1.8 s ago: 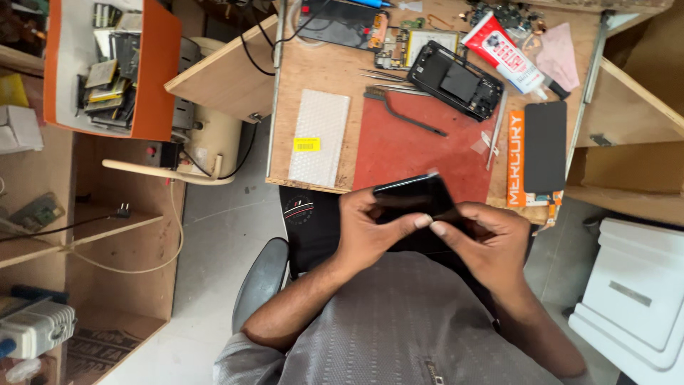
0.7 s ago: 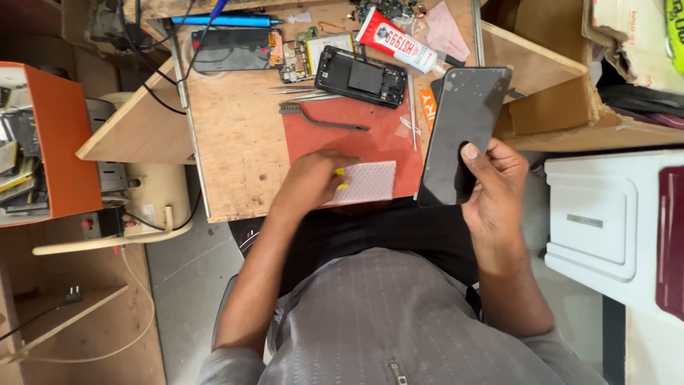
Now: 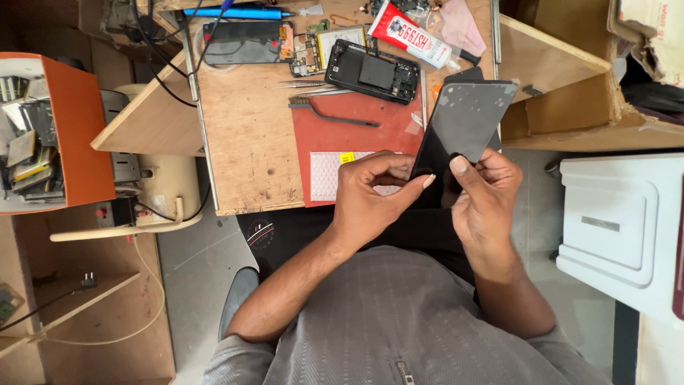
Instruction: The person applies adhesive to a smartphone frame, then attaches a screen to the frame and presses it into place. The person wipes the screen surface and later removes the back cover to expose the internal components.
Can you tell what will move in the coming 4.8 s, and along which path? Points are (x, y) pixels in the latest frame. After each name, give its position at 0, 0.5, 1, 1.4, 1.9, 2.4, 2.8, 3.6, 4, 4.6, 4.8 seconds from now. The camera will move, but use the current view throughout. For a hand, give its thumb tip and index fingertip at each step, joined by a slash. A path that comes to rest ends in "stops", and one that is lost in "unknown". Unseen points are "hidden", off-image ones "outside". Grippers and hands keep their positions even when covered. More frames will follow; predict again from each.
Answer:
smartphone with black screen and open back: (460, 144) (460, 149) (436, 183) (401, 203) (386, 224) (382, 222) (378, 221) (352, 216) (344, 209) (332, 206) (337, 209)
left hand: (429, 178)/(423, 160) (434, 198)/(422, 177) (393, 196)/(386, 185) (364, 211)/(359, 201) (361, 223)/(357, 212) (372, 229)/(370, 218) (370, 223)/(361, 199) (356, 207)/(353, 197) (349, 200)/(344, 195) (334, 195)/(328, 186) (342, 198)/(337, 190)
right hand: (458, 162)/(459, 153) (459, 170)/(460, 158) (429, 205)/(442, 172) (436, 228)/(443, 180) (407, 230)/(411, 207) (405, 229)/(410, 214) (408, 223)/(408, 213) (362, 230)/(371, 179) (364, 249)/(374, 194) (359, 258)/(366, 200) (359, 259)/(369, 195)

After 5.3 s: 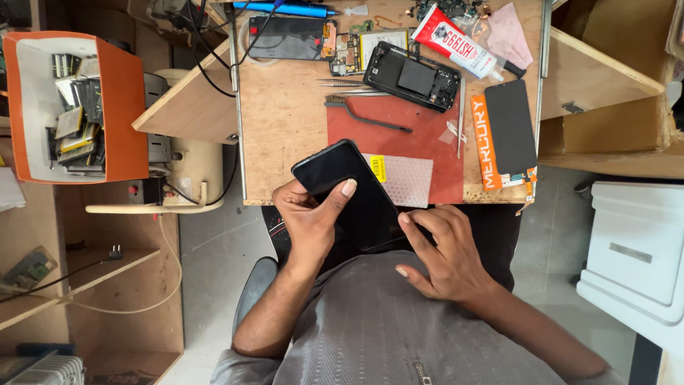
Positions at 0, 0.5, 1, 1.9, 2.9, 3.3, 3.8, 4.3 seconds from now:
right hand: (390, 266)/(398, 211) (389, 264)/(392, 213) (389, 267)/(395, 215) (386, 273)/(394, 211) (379, 258)/(391, 193) (385, 263)/(397, 200) (380, 248)/(393, 176) (365, 243)/(380, 167)

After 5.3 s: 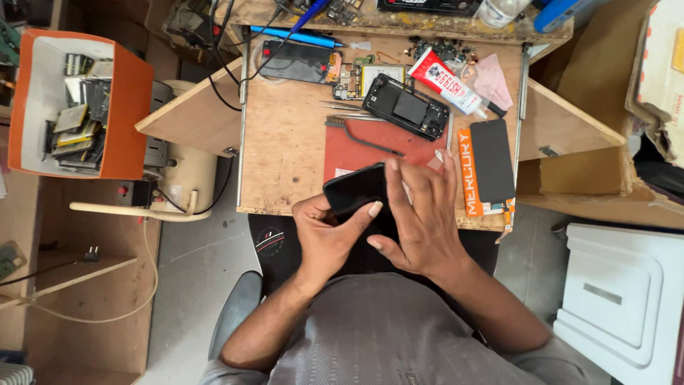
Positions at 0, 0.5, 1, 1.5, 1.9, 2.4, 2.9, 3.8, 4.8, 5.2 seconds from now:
smartphone with black screen and open back: (366, 209) (354, 208) (342, 206) (338, 204) (338, 207) (341, 208) (347, 211) (346, 213) (361, 230) (364, 231)
left hand: (372, 204)/(368, 195) (359, 196)/(355, 189) (346, 192)/(342, 190) (343, 190)/(338, 189) (343, 191)/(339, 191) (345, 193)/(341, 190) (349, 196)/(345, 193) (350, 202)/(345, 193) (360, 230)/(352, 215) (382, 241)/(367, 225)
right hand: (374, 245)/(398, 172) (381, 268)/(396, 198) (382, 280)/(392, 217) (373, 287)/(385, 220) (376, 292)/(388, 227) (375, 293)/(389, 228) (375, 292)/(391, 225) (392, 287)/(401, 234) (403, 257)/(405, 241) (410, 262)/(415, 246)

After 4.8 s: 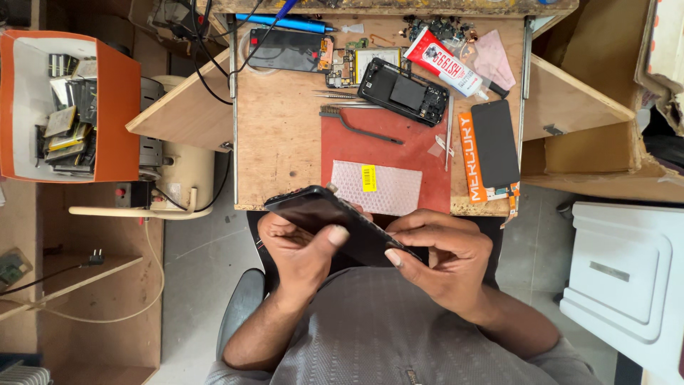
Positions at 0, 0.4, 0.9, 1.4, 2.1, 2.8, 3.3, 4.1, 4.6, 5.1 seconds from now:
smartphone with black screen and open back: (347, 228) (350, 228) (349, 230) (361, 221) (379, 238) (388, 239) (394, 248) (367, 222) (361, 185) (351, 200)
left hand: (345, 228)/(336, 213) (368, 238)/(353, 222) (369, 236)/(357, 225) (368, 229)/(357, 212) (385, 252)/(381, 234) (389, 258)/(383, 242) (394, 259)/(379, 249) (366, 234)/(355, 221) (341, 193)/(338, 183) (363, 214)/(366, 206)
right hand: (392, 253)/(394, 236) (400, 257)/(404, 241) (396, 257)/(403, 233) (390, 241)/(389, 228) (398, 251)/(399, 212) (404, 248)/(401, 218) (387, 253)/(385, 234) (409, 217)/(412, 166) (395, 190)/(398, 162) (433, 201)/(417, 187)

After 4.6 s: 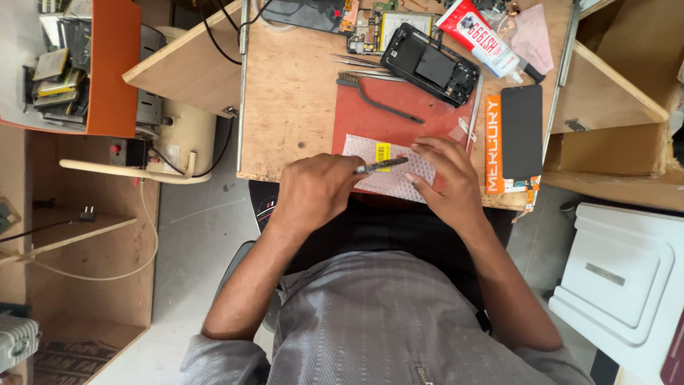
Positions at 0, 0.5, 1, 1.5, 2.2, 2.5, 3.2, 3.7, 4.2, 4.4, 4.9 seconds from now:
smartphone with black screen and open back: (378, 166) (369, 181) (361, 196) (360, 202) (360, 204) (358, 206) (359, 208) (361, 209) (361, 206) stops
left hand: (357, 173)/(355, 162) (382, 195)/(386, 187) (379, 233)/(383, 220) (382, 242)/(393, 223) (389, 253)/(389, 222) (386, 252)/(387, 224) (386, 253)/(388, 226) (387, 255)/(389, 227) (388, 246)/(395, 222) stops
right hand: (411, 175)/(418, 146) (452, 189)/(436, 174) (450, 221)/(431, 220) (440, 236)/(431, 230) (439, 239)/(430, 219) (437, 237)/(428, 221) (441, 242)/(433, 226) (438, 240)/(434, 222) (436, 237)/(433, 221) stops

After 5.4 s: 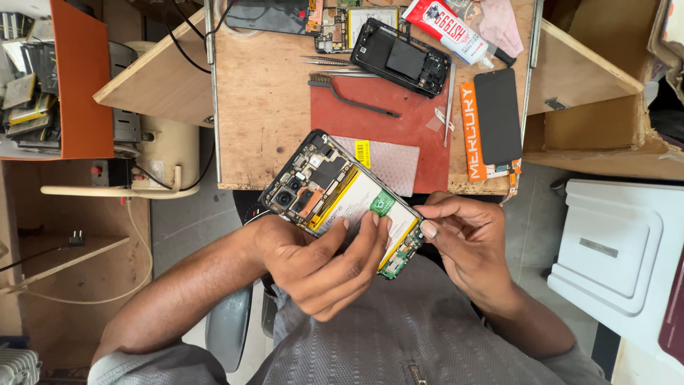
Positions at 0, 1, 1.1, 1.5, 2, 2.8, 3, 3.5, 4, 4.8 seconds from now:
smartphone with black screen and open back: (344, 204) (342, 201) (342, 201) (344, 204) (351, 209) (384, 235) (386, 234) (384, 233) (365, 235) (379, 250)
left hand: (367, 248)/(370, 218) (368, 244)/(370, 216) (367, 245)/(371, 217) (368, 245)/(372, 219) (372, 252)/(376, 227) (390, 260)/(397, 260) (390, 259)/(399, 260) (392, 260)/(397, 259) (377, 251)/(372, 244) (384, 267)/(374, 246)
right hand: (426, 227)/(420, 212) (425, 227)/(418, 210) (429, 227)/(420, 210) (428, 226)/(423, 212) (439, 229)/(420, 208) (405, 216)/(395, 204) (407, 215)/(397, 205) (413, 212)/(398, 197) (459, 255)/(453, 212) (429, 293)/(428, 265)

